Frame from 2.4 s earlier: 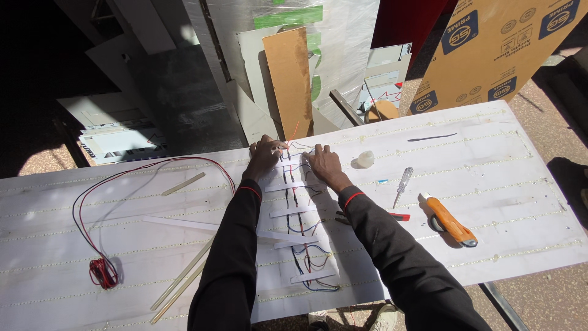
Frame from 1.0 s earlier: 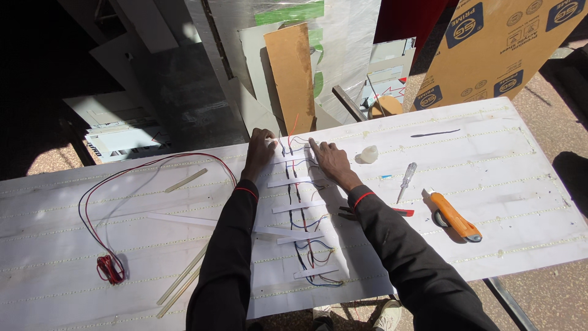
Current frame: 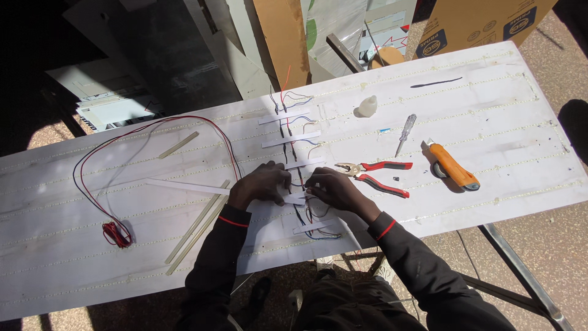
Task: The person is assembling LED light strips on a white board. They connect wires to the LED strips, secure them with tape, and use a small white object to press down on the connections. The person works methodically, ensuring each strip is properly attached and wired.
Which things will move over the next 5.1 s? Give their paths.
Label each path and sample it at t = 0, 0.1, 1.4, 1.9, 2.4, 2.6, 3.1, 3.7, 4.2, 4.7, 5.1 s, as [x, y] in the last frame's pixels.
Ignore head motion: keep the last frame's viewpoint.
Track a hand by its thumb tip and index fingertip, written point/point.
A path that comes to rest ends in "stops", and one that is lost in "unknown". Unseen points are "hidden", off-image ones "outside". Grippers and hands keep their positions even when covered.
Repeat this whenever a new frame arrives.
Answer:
long white plastic strip: [223, 191] [224, 192] [228, 117] [230, 125] [222, 147] [214, 171] [258, 153] stops
short white plastic strip: hidden hidden hidden hidden [293, 98] [307, 88] [282, 99] [273, 98] [275, 98] [281, 96] [284, 96]
left hand: [283, 209]/[285, 196] [283, 208]/[284, 200] [292, 115]/[301, 109] [292, 113]/[298, 108] [286, 109]/[290, 105] [294, 149]/[296, 146] [278, 90]/[274, 86] [278, 96]/[273, 94] [282, 103]/[280, 100] stops
right hand: [310, 195]/[313, 194] [304, 195]/[308, 194] [300, 115]/[300, 111] [302, 114]/[298, 111] [296, 103]/[292, 106] [311, 102]/[299, 88] [294, 103]/[280, 95] [284, 103]/[272, 98] [282, 104]/[272, 102] [300, 102]/[286, 92] [302, 108]/[290, 103]

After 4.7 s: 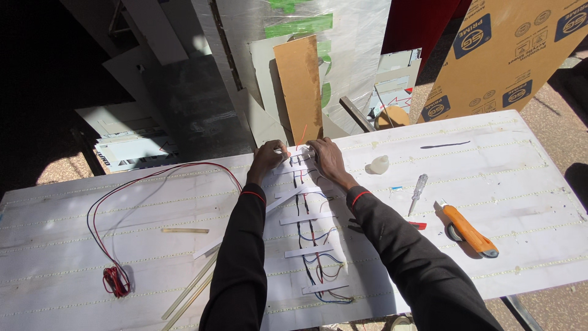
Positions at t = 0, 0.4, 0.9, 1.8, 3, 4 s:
small translucent white glue bottle: [379, 165] [379, 165] [379, 165] [379, 164] [315, 154] [286, 158]
left hand: [292, 159]/[293, 155] [293, 157]/[291, 152] [295, 154]/[293, 152] [300, 157]/[290, 157] [294, 146]/[287, 151] [293, 146]/[286, 151]
right hand: [314, 156]/[301, 146] [315, 161]/[304, 156] [314, 165]/[302, 158] [369, 167]/[381, 152] [311, 157]/[317, 149] [281, 161]/[288, 154]

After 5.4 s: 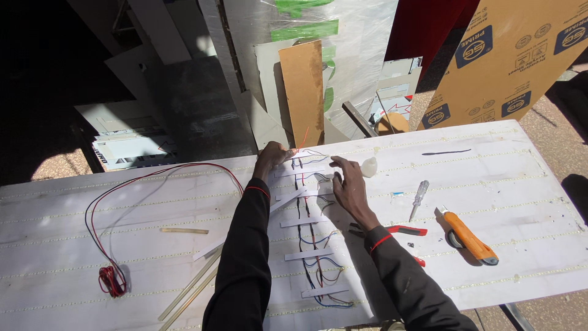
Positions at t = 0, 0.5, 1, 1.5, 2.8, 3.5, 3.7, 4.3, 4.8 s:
left hand: [303, 150]/[293, 155] [304, 152]/[294, 159] [295, 156]/[291, 151] [293, 162]/[289, 152] [294, 162]/[295, 156] [292, 162]/[294, 152] [296, 162]/[299, 157] [293, 163]/[294, 155] [288, 164]/[307, 156]
right hand: [337, 179]/[330, 159] [319, 175]/[305, 152] [315, 173]/[304, 154] [311, 176]/[303, 155] [314, 172]/[307, 154] [314, 168]/[306, 153] [314, 168]/[306, 153] [317, 159]/[308, 150] [313, 159]/[308, 145]

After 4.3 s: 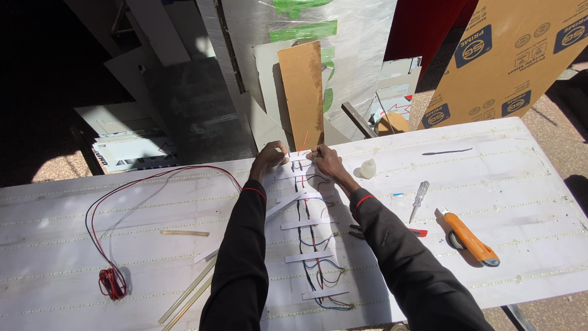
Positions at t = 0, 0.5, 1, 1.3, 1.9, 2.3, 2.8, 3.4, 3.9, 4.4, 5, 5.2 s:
left hand: [291, 164]/[293, 156] [287, 165]/[305, 157] [289, 163]/[307, 159] [288, 165]/[309, 160] [288, 166]/[307, 160] [291, 167]/[296, 150] [291, 166]/[290, 165] [291, 165]/[285, 161] [289, 168]/[285, 163] [288, 168]/[288, 165] stops
right hand: [316, 160]/[306, 151] [311, 160]/[307, 147] [311, 163]/[308, 143] [317, 157]/[316, 135] [319, 168]/[305, 158] [319, 166]/[305, 159] [317, 161]/[311, 165] [317, 163]/[319, 167] stops

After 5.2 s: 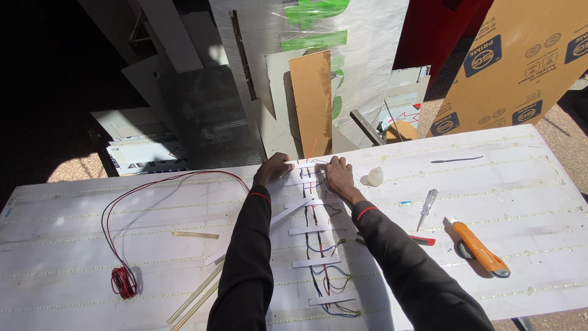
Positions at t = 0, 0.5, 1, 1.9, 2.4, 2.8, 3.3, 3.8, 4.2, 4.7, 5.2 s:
right hand: [326, 170]/[328, 174] [326, 169]/[327, 173] [324, 169]/[326, 174] [323, 166]/[325, 172] [324, 167]/[326, 173] [324, 169]/[326, 173] [324, 169]/[327, 174] [325, 171]/[328, 174] [324, 174]/[315, 164] [324, 173]/[314, 168] [325, 175]/[317, 157]

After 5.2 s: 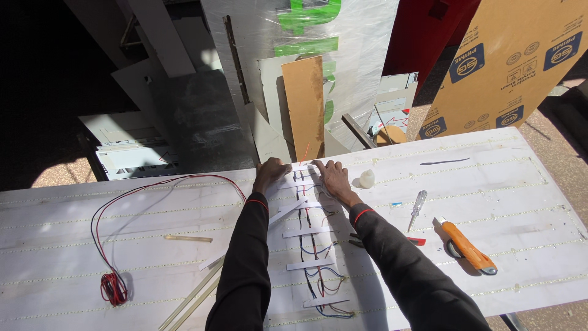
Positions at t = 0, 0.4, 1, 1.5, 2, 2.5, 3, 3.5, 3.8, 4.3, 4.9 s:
left hand: [299, 172]/[290, 178] [298, 173]/[291, 177] [299, 173]/[291, 174] [303, 169]/[288, 171] [302, 171]/[299, 158] [301, 169]/[302, 163] [298, 150]/[299, 152] [314, 159]/[319, 144] [315, 154]/[317, 152] [299, 173]/[298, 166] [307, 171]/[295, 179]
right hand: [318, 179]/[310, 162] [317, 180]/[310, 166] [316, 180]/[309, 173] [317, 182]/[308, 168] [318, 180]/[306, 168] [318, 180]/[306, 168] [318, 181]/[306, 169] [318, 180]/[307, 170] [318, 180]/[306, 169] [318, 178]/[306, 169] [313, 174]/[300, 172]

